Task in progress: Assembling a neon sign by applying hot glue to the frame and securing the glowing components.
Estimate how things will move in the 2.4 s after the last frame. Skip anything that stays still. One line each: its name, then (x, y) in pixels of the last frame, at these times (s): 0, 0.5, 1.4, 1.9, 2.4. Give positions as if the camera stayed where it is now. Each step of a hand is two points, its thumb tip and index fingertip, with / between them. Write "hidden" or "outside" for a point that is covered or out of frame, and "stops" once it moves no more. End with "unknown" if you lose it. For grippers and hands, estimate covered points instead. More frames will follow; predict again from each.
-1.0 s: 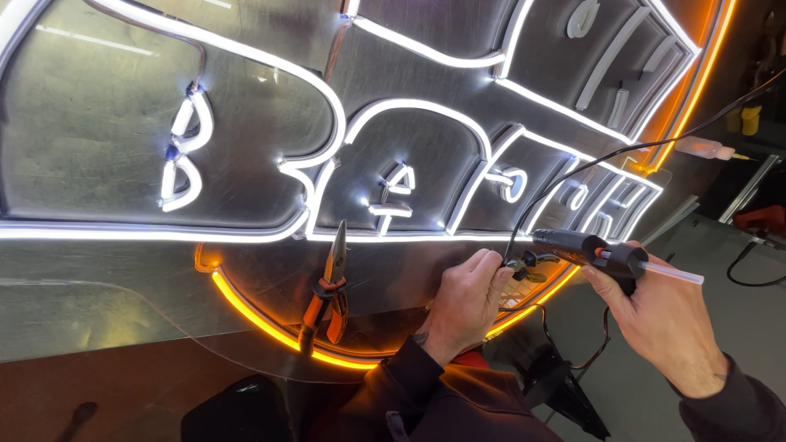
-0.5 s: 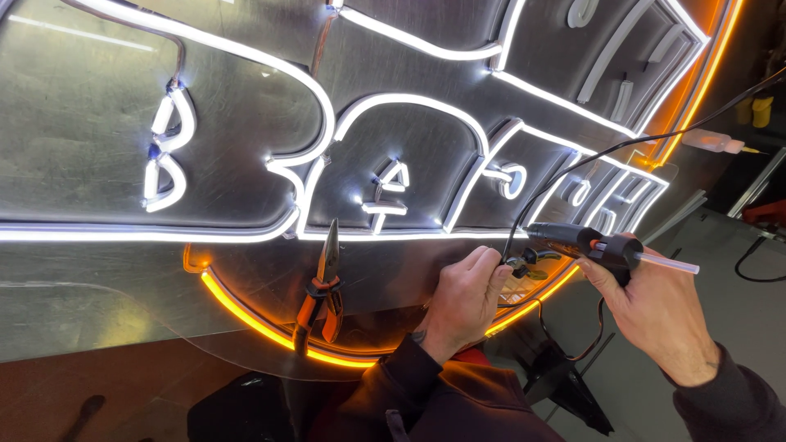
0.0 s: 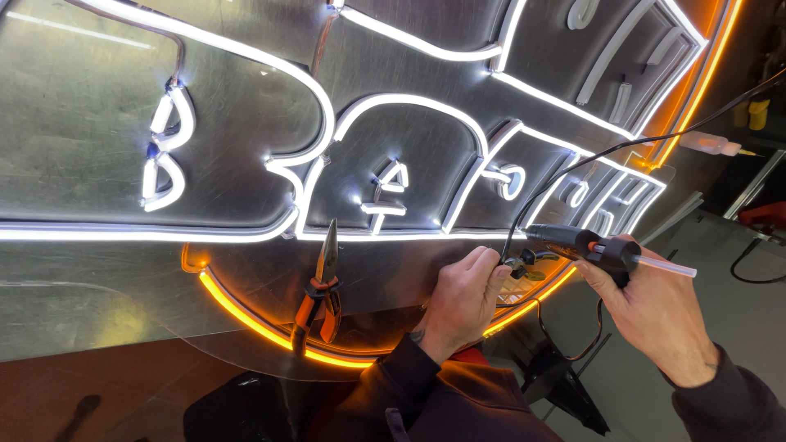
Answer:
black hot glue gun: (596, 249) (601, 254) (608, 263) (579, 267) (589, 280)
left hand: (510, 265)/(494, 273) (511, 267)/(494, 275) (509, 266)/(491, 275) (493, 256)/(478, 270) (574, 277)/(576, 259)
right hand: (584, 264)/(597, 256) (584, 269)/(598, 259) (592, 277)/(591, 271) (574, 281)/(565, 265) (602, 297)/(569, 286)

